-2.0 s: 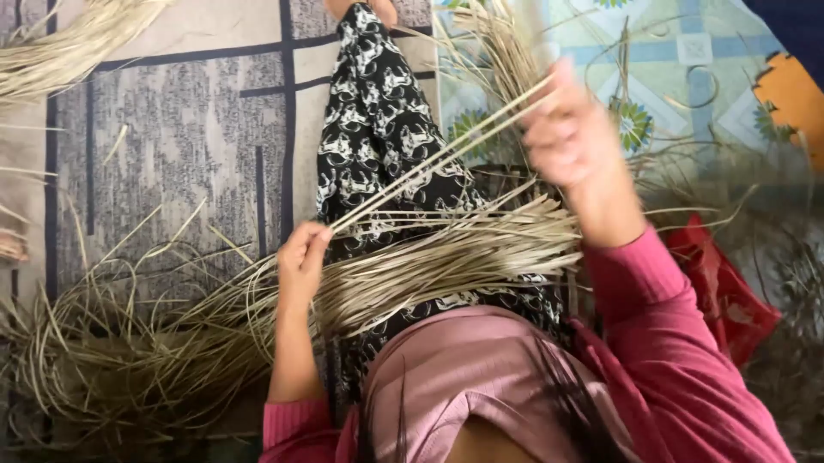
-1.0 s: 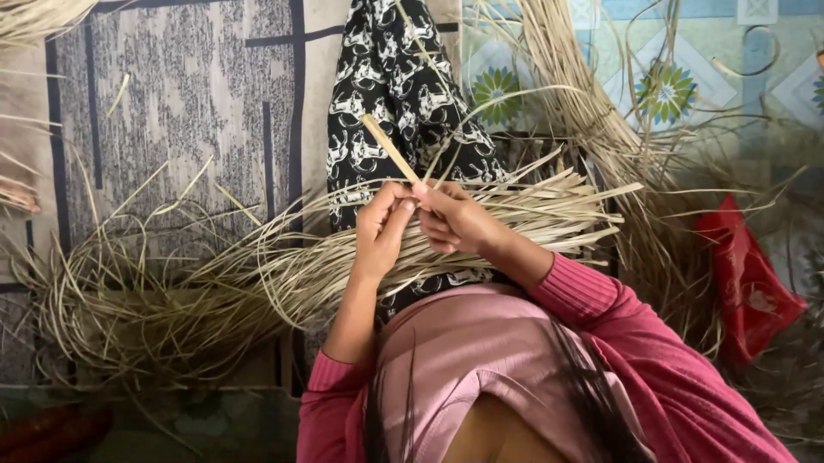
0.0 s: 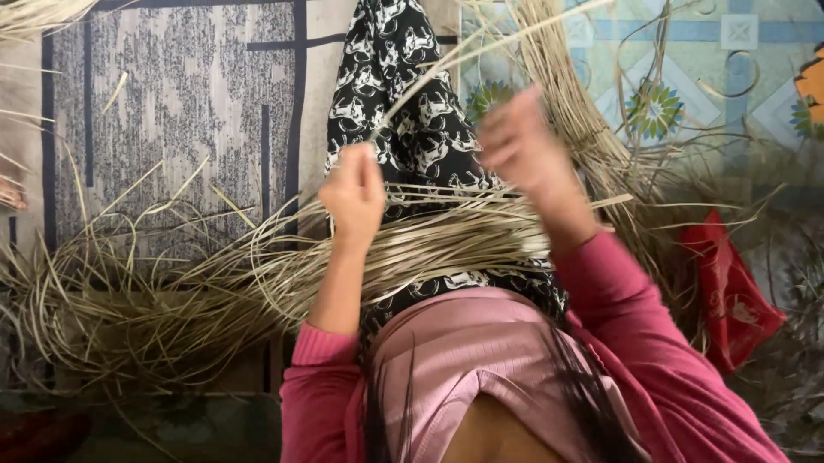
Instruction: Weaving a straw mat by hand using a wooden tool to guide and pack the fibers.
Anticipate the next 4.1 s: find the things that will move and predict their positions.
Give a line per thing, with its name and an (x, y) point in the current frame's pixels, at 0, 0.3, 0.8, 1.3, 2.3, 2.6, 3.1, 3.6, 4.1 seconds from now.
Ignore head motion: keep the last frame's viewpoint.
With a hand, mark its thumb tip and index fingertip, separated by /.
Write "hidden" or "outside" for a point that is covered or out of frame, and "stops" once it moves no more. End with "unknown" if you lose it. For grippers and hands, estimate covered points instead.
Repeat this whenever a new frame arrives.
flat wooden stick tool: (525, 84) (410, 140) (410, 148) (519, 93) (562, 83) (573, 80) (491, 155) (434, 125) (464, 44)
pair of thin straw strips: (431, 71) (430, 162) (429, 176) (444, 165) (466, 167) (468, 110) (413, 166) (388, 84) (443, 110)
left hand: (369, 151)/(378, 151) (418, 168)/(420, 176) (419, 176)/(424, 177) (384, 184)/(385, 188) (437, 187)/(442, 180) (407, 136)/(405, 141) (385, 190)/(386, 196) (396, 96)/(395, 104) (417, 122)/(419, 136)
right hand: (525, 97)/(523, 84) (433, 150)/(407, 175) (433, 163)/(445, 196) (550, 105)/(552, 137) (505, 138)/(505, 159) (540, 114)/(553, 118) (515, 190)/(517, 169) (449, 161)/(451, 163) (474, 71)/(469, 104)

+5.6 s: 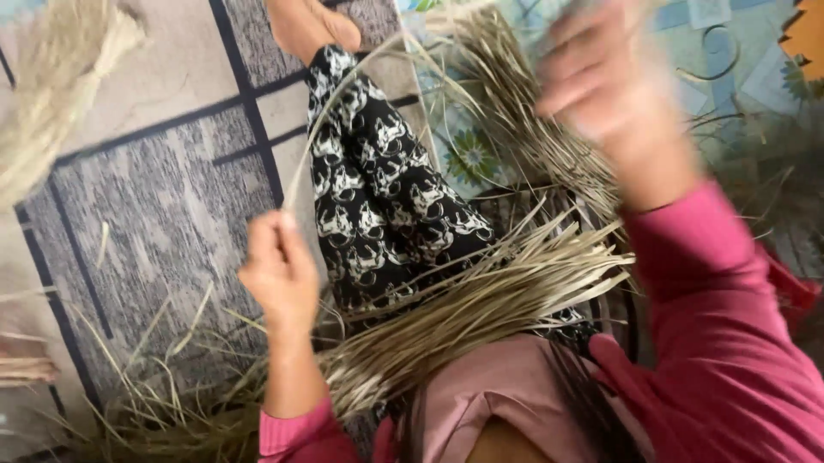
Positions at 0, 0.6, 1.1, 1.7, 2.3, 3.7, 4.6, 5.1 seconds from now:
flat wooden stick tool: hidden (385, 184) (439, 160) (421, 185) (405, 207) (435, 256) (428, 222) (421, 230)
pair of thin straw strips: (332, 98) (413, 182) (434, 223) (458, 219) (430, 229) (463, 248) (473, 238) (457, 241)
left hand: (286, 217)/(292, 218) (387, 223)/(388, 221) (388, 258)/(389, 246) (297, 270)/(298, 274) (431, 258)/(410, 262) (399, 297)/(404, 299) (455, 282)/(467, 283) (444, 277)/(447, 285)
right hand: outside/(616, 33) (399, 197)/(412, 235) (463, 172)/(469, 216) (593, 164)/(580, 185) (423, 234)/(436, 268) (464, 285)/(465, 261) (450, 260)/(452, 274) (446, 263)/(450, 281)

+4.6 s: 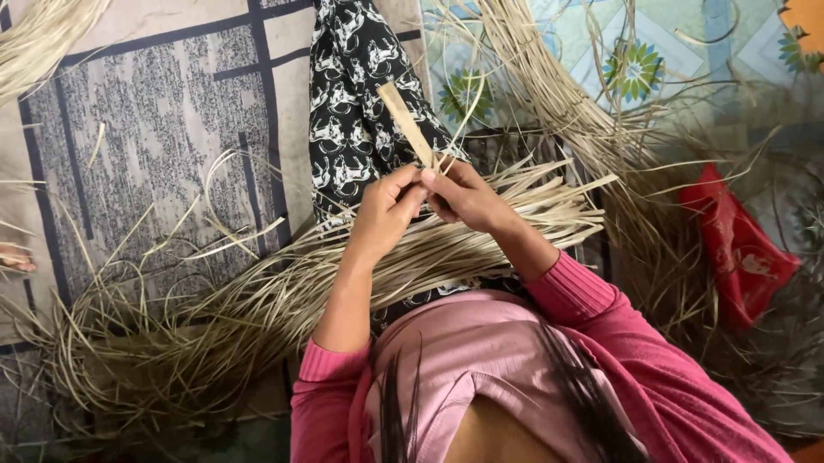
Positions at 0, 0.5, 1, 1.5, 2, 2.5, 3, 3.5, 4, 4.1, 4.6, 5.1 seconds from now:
flat wooden stick tool: (408, 129) (401, 139) (403, 140) (426, 120) (389, 133) (389, 135) (382, 150) (380, 165) (452, 108) (494, 81) (437, 117) (390, 148)
pair of thin straw strips: (451, 148) (435, 153) (438, 135) (413, 188) (427, 143) (423, 140) (427, 157) (429, 169) (419, 169) (432, 153) (366, 82) (429, 159)
left hand: (428, 190)/(439, 192) (418, 188)/(420, 196) (422, 196)/(416, 196) (374, 223)/(375, 226) (380, 186)/(382, 170) (401, 190)/(406, 194) (400, 203)/(409, 210) (410, 206)/(408, 213) (364, 198)/(368, 207) (347, 196)/(349, 202) (348, 153)/(356, 154) (400, 187)/(400, 184)
right hand: (427, 170)/(427, 188) (423, 176)/(426, 197) (423, 168)/(435, 200) (444, 150)/(456, 184) (410, 173)/(417, 194) (412, 174)/(409, 198) (401, 194)/(409, 209) (411, 186)/(429, 221) (480, 113)/(489, 157) (523, 85)/(528, 128) (432, 141)/(445, 146) (405, 158)/(421, 192)

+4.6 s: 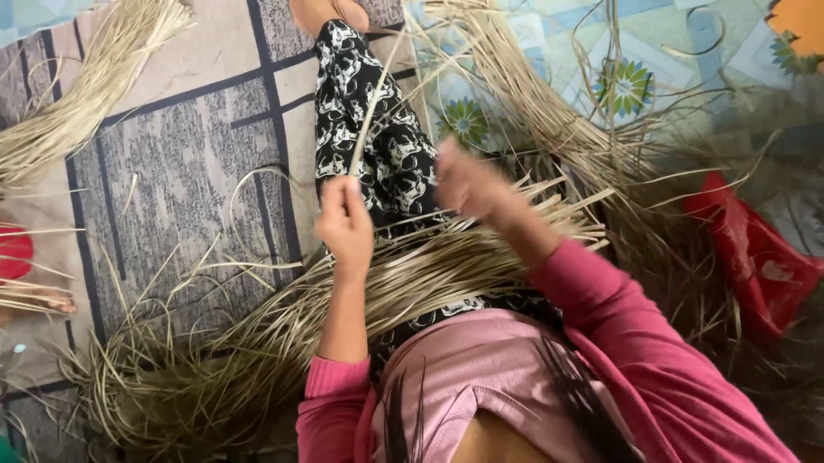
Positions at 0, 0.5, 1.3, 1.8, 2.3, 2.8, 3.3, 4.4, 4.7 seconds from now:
flat wooden stick tool: (431, 145) (390, 175) outside (422, 35) outside (598, 105) (462, 133) (361, 153) (391, 137)
pair of thin straw strips: (367, 118) (427, 183) (410, 131) (403, 83) (422, 88) (471, 72) (436, 88) (414, 166) (405, 184)
left hand: (353, 181)/(360, 182) (401, 210)/(402, 207) (347, 178)/(352, 180) (369, 139)/(372, 148) (338, 143)/(344, 150) (388, 138)/(397, 148) (388, 147)/(399, 156) (387, 194)/(394, 199) (374, 207)/(377, 215)
right hand: (433, 167)/(445, 171) (405, 183)/(421, 214) outside (421, 89)/(421, 75) (589, 11)/(596, 14) (624, 110)/(617, 103) (481, 148)/(475, 150) (392, 176)/(409, 203) (427, 143)/(441, 184)

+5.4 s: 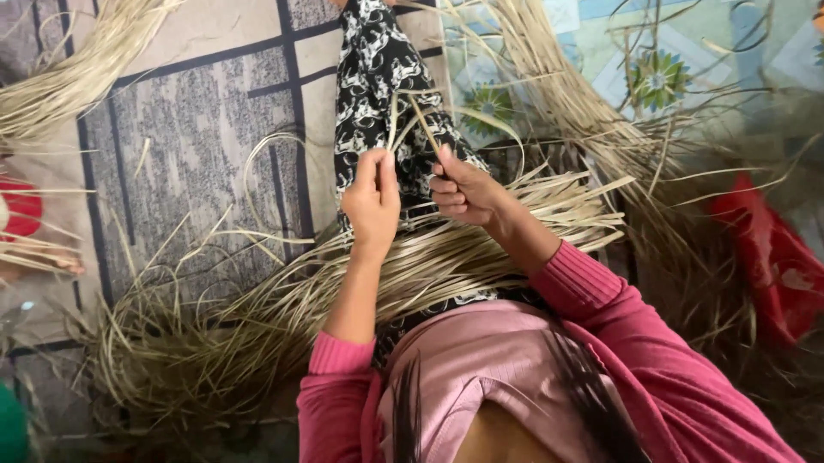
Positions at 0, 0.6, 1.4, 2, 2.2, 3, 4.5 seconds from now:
flat wooden stick tool: (426, 129) (400, 165) (407, 156) (446, 144) (408, 154) (435, 148) (390, 181)
pair of thin straw strips: (404, 118) (397, 115) (420, 200) (431, 146) (438, 170) (428, 196) (442, 180)
left hand: (383, 159)/(386, 159) (391, 173)/(384, 173) (389, 211)/(395, 206) (400, 188)/(403, 178) (419, 191)/(420, 193) (386, 223)/(389, 222) (412, 231)/(418, 230)
right hand: (452, 143)/(441, 172) (421, 182)/(421, 205) (442, 163)/(453, 195) (466, 146)/(462, 171) (427, 170)/(435, 202) (464, 159)/(475, 185) (413, 216)/(418, 232)

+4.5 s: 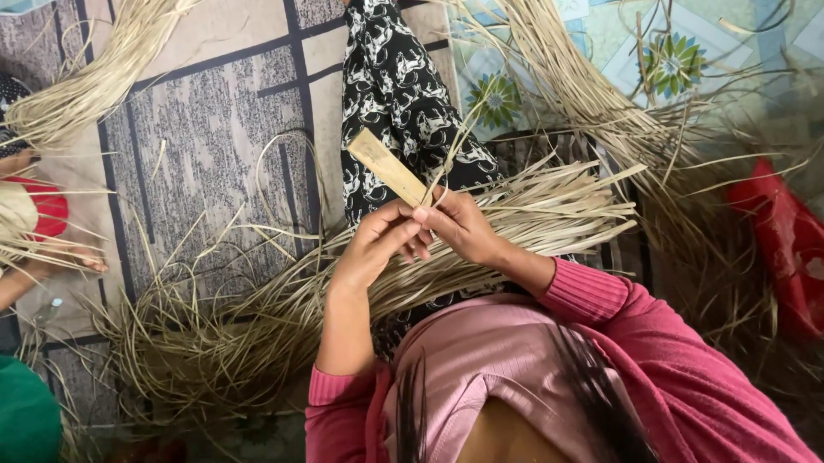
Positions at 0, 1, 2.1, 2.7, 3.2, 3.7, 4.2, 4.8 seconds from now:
flat wooden stick tool: (390, 170) (429, 141) (412, 137) (433, 133) (466, 115) (605, 37) (423, 136) (534, 65)
pair of thin straw strips: (444, 167) (432, 197) (456, 151) (436, 187) (440, 182) (488, 121) (463, 141) (462, 150)
left hand: (415, 221)/(421, 220) (400, 220)/(407, 229) (427, 186)/(437, 200) (409, 205)/(416, 217) (387, 212)/(395, 221) (370, 197)/(377, 202) (432, 175)/(442, 187) (371, 194)/(379, 200)
right hand: (414, 206)/(420, 222) (464, 139)/(479, 176) (437, 170)/(441, 197) (463, 149)/(477, 188) (499, 129)/(506, 170) (624, 31)/(611, 55) (442, 163)/(448, 190) (567, 85)/(566, 124)

